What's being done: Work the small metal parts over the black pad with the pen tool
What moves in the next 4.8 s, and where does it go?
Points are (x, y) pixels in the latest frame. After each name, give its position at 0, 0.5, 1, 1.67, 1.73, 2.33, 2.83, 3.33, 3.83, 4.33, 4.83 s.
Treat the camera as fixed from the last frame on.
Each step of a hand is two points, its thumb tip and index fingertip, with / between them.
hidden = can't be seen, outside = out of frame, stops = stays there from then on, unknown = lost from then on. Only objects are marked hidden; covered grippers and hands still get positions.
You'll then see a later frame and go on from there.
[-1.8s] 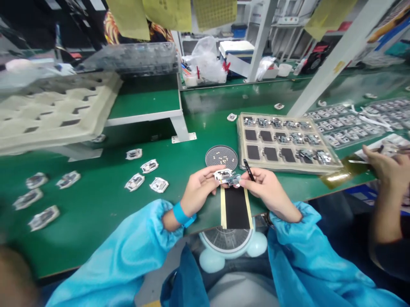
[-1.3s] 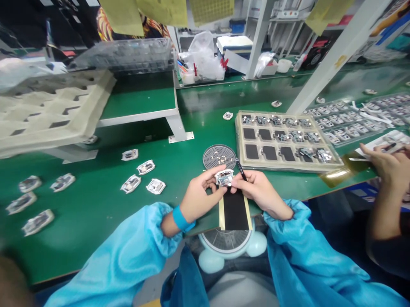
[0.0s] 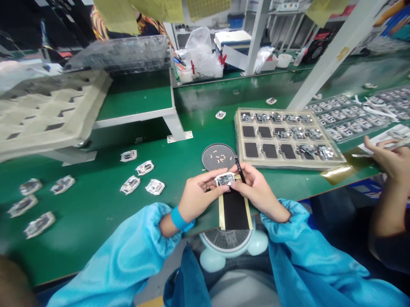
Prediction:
black pen-like tweezers: (240, 170) (236, 172) (235, 171) (242, 178) (239, 179) (219, 153) (252, 174) (268, 171) (264, 172) (257, 169) (256, 168)
white plastic housing: (224, 179) (222, 179) (221, 178) (219, 183) (218, 183) (212, 174) (172, 155) (135, 132) stops
white plastic housing: (220, 114) (220, 114) (220, 114) (220, 114) (220, 114) (220, 114) (220, 114) (220, 114) (216, 113) (227, 180) (223, 182)
small circuit board: (224, 180) (223, 180) (222, 178) (218, 176) (218, 175) (215, 173) hidden hidden hidden hidden hidden
left hand: (230, 189)/(227, 170) (229, 185)/(228, 171) (226, 182)/(225, 175) (221, 185)/(225, 180) (221, 185)/(225, 180) (216, 176)/(215, 171) (176, 153)/(176, 154) (185, 144)/(180, 152) (212, 120)/(204, 117) (223, 181)/(225, 181) (223, 183)/(227, 182)
right hand: (229, 184)/(232, 173) (224, 184)/(228, 174) (223, 183)/(225, 178) (230, 183)/(229, 181) (230, 183)/(227, 181) (225, 156)/(224, 158) (243, 174)/(242, 178) (262, 170)/(255, 180) (254, 176)/(252, 176) (243, 174)/(242, 171) (242, 173)/(241, 170)

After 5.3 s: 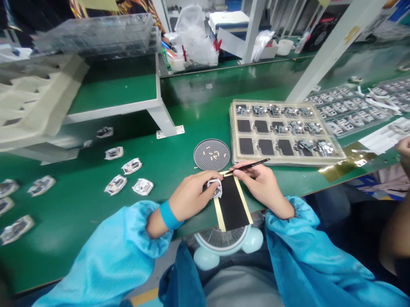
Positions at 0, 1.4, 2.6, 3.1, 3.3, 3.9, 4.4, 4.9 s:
black pen-like tweezers: (249, 165) (252, 183) (339, 138) (316, 133) (326, 135) (239, 171) (240, 170) (237, 168)
white plastic housing: (215, 188) (215, 186) (213, 179) (217, 187) (214, 185) (218, 178) stops
small circuit board: (306, 147) (306, 147) hidden (307, 145) (310, 144) (221, 178) stops
left hand: (217, 183)/(224, 179) (218, 184)/(224, 178) (220, 181)/(218, 166) (223, 179)/(216, 178) (218, 172)/(219, 176) (219, 187)/(222, 166) (221, 184)/(224, 166) (225, 189)/(224, 169)
right hand: (235, 171)/(234, 168) (234, 186)/(229, 184) (327, 141)/(310, 147) (307, 145)/(313, 143) (304, 143)/(304, 136) (225, 182)/(229, 187) (224, 180)/(230, 186) (223, 181)/(228, 173)

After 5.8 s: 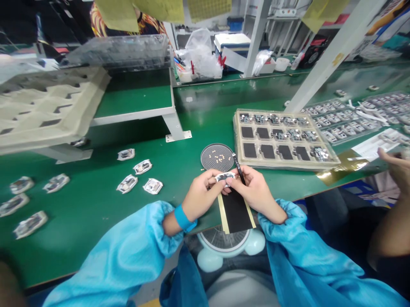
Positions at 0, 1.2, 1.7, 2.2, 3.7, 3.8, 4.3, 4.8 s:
black pen-like tweezers: (238, 169) (230, 178) (223, 151) (269, 168) (259, 179) (255, 182) (256, 180) (258, 178)
white plastic housing: (225, 177) (218, 179) (126, 132) (136, 137) stops
white plastic housing: (126, 154) (126, 154) (126, 152) (125, 151) (221, 185) stops
left hand: (228, 180)/(226, 180) (223, 182)/(223, 181) (147, 124)/(146, 128) (145, 152)/(127, 153) (223, 183)/(225, 178) stops
right hand: (226, 181)/(230, 176) (229, 182)/(223, 178) (221, 152)/(219, 152) (254, 175)/(254, 174) (241, 183)/(242, 180) (238, 186)/(238, 182) (238, 185)/(237, 181) (241, 186)/(239, 185)

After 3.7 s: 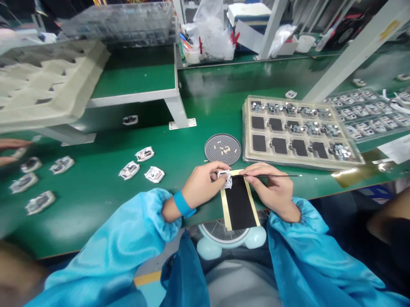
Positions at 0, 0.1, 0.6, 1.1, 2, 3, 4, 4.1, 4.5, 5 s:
black pen-like tweezers: (268, 176) (263, 179) (264, 177) (267, 174) (267, 175) (381, 144) (250, 169) (251, 168) (252, 166) (250, 163)
white plastic housing: (225, 178) (225, 178) (225, 178) (226, 177) (226, 177) (226, 179) (229, 172) stops
small circuit board: (338, 150) (338, 150) (338, 150) (338, 150) (338, 150) (352, 153) (230, 173) stops
left hand: (227, 176)/(229, 171) (226, 176)/(229, 171) (225, 177)/(230, 170) (225, 179)/(230, 169) (227, 178)/(230, 168) (233, 176)/(228, 169) (231, 181)/(232, 161) stops
right hand: (247, 178)/(248, 175) (243, 181)/(243, 178) (242, 180)/(242, 176) (246, 182)/(244, 180) (247, 185)/(245, 182) (359, 148)/(365, 146) (235, 177)/(237, 180) (236, 176)/(238, 180) (237, 175)/(240, 180) (234, 175)/(239, 166)

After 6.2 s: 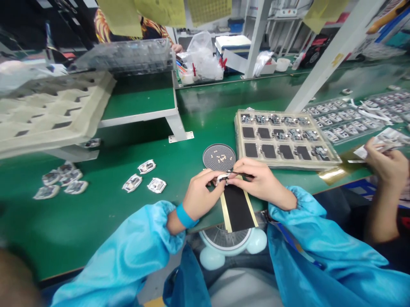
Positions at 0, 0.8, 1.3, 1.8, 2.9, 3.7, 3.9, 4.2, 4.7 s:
black pen-like tweezers: (240, 174) (222, 154) (270, 179) (255, 169) (251, 166) (258, 181) stops
white plastic housing: (222, 179) (167, 156) (131, 141) stops
white plastic housing: (147, 166) (147, 166) (147, 166) (193, 162) (224, 190) stops
left hand: (223, 181)/(228, 179) (170, 155)/(169, 149) (143, 151)/(138, 148) (194, 172)/(192, 158) (225, 186)/(226, 184) (223, 189)/(226, 184) stops
right hand: (231, 180)/(229, 177) (227, 156)/(226, 160) (269, 169)/(262, 180) (246, 172)/(244, 171) (240, 172)/(242, 168) (241, 186)/(242, 184) (241, 186)/(241, 184) (241, 189)/(241, 185) (240, 193)/(240, 186)

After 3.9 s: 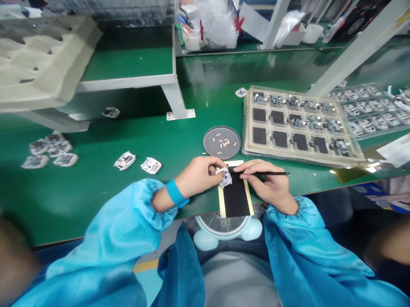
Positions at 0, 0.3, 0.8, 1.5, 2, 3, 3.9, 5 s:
black pen-like tweezers: (263, 173) (262, 174) (263, 175) (333, 150) (352, 139) (246, 161) (250, 159) (256, 168)
white plastic housing: (224, 177) (224, 177) (224, 176) (222, 174) (221, 171) (225, 161) (225, 160) (231, 167)
small circuit board: (340, 147) (340, 147) (340, 147) (341, 146) (342, 145) (227, 163) (227, 161) (232, 169)
left hand: (223, 176)/(226, 171) (222, 177)/(226, 171) (223, 178)/(227, 171) (227, 172)/(228, 164) (232, 172)/(228, 162) (223, 170)/(228, 149) (229, 169)/(228, 148) (225, 164)/(231, 161)
right hand: (243, 176)/(245, 174) (243, 179)/(244, 175) (242, 183)/(243, 176) (334, 146)/(312, 156) (338, 145)/(341, 142) (232, 166)/(235, 176) (235, 163)/(237, 171) (239, 171)/(242, 177)

